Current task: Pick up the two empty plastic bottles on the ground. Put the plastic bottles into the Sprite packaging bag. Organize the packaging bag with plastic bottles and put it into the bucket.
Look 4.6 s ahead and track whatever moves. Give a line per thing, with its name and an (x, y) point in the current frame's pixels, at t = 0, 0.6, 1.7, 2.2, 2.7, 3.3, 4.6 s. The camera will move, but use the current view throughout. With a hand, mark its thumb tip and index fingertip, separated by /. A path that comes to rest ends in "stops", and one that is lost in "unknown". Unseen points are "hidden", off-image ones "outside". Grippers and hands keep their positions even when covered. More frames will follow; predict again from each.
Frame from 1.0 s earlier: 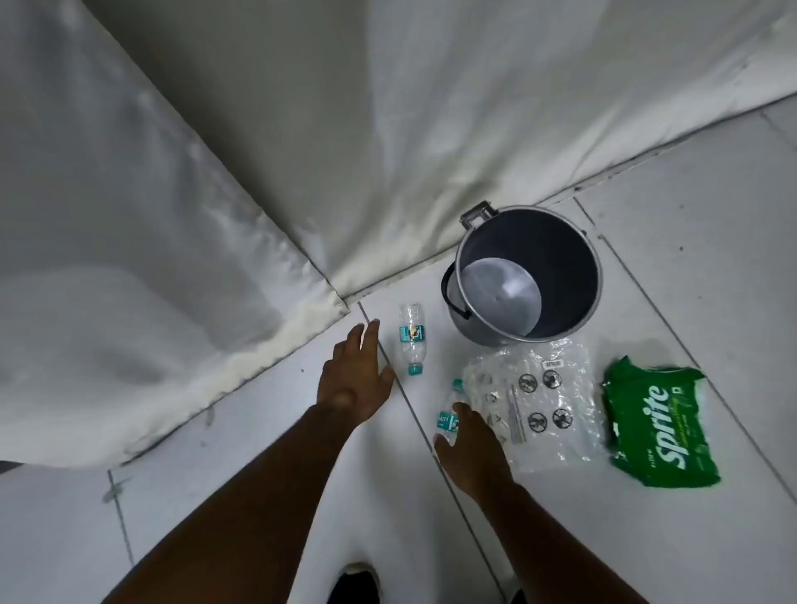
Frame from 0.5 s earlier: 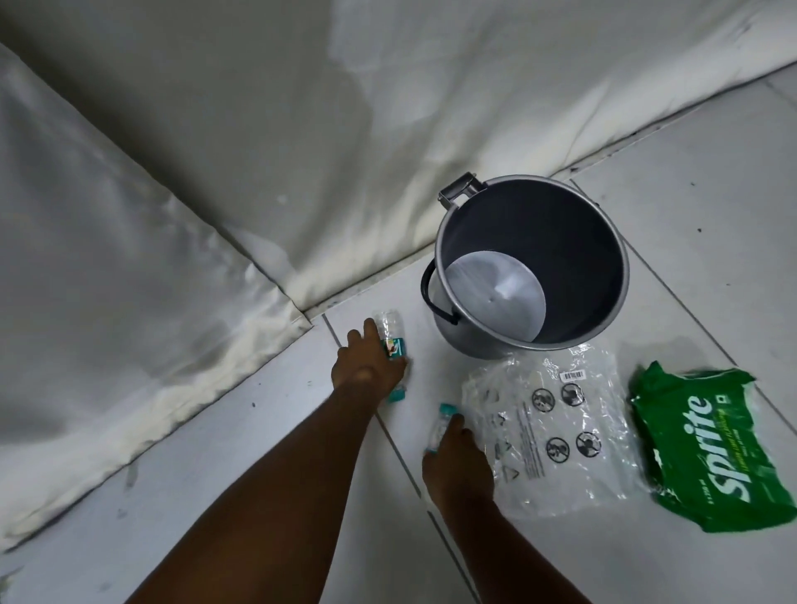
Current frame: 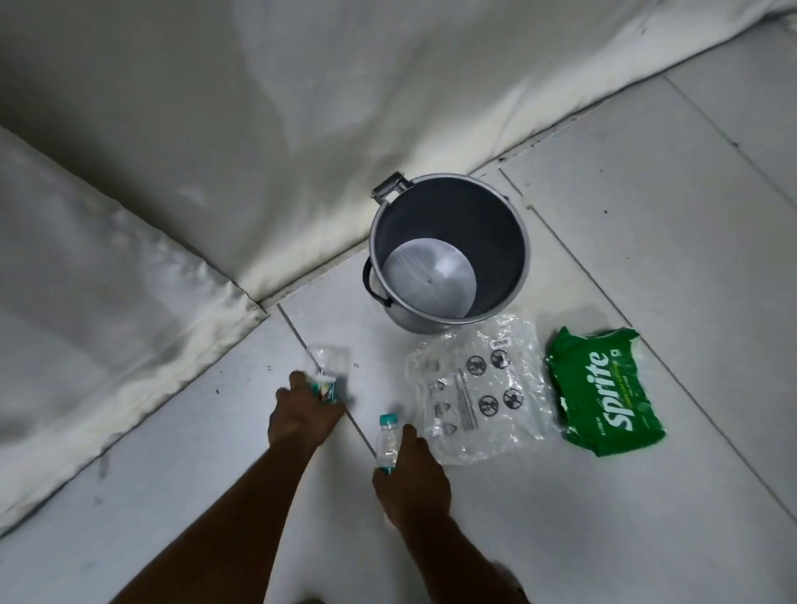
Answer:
small clear plastic bottle with teal label: (326, 384) (569, 421) (634, 372) (636, 379) (551, 386) (485, 386) (495, 402)
small clear plastic bottle with teal label: (387, 458) (705, 511) (638, 421) (632, 433) (588, 397) (506, 388) (521, 408)
green Sprite packaging bag: (604, 391) (604, 391) (604, 391) (622, 410) (554, 403) (489, 397) (506, 424)
left hand: (348, 405)/(309, 384) (591, 459)/(549, 414) (632, 391)/(654, 340) (628, 398)/(644, 347) (565, 405)/(523, 349) (502, 394)/(454, 358) (516, 420)/(469, 368)
right hand: (379, 464)/(407, 421) (695, 489)/(729, 487) (624, 403)/(687, 421) (619, 415)/(670, 418) (566, 403)/(600, 351) (496, 396)/(505, 347) (502, 423)/(524, 364)

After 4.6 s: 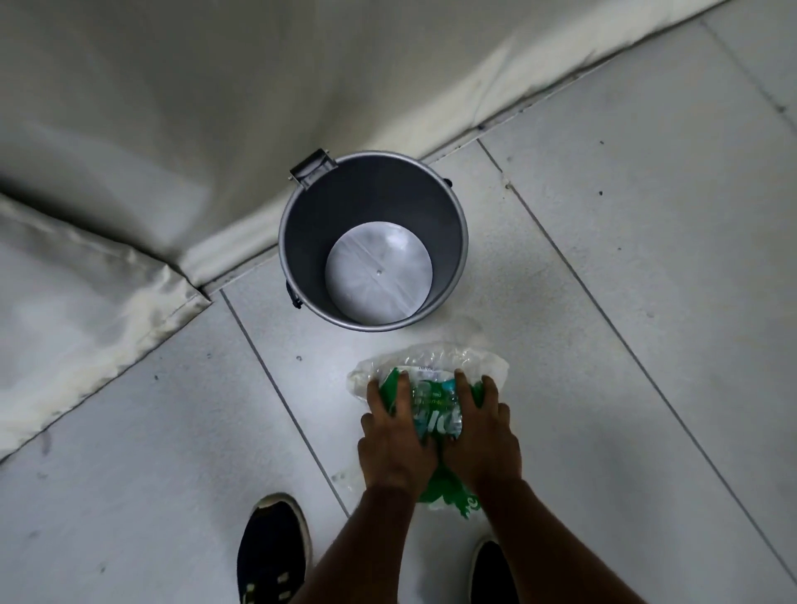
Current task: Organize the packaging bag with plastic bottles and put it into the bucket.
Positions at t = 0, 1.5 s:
green Sprite packaging bag: (436, 436) (373, 246)
clear plastic bag with printed symbols: (430, 405) (362, 237)
left hand: (445, 433)/(398, 373) (376, 231)/(339, 163)
right hand: (432, 435)/(464, 370) (374, 240)/(383, 179)

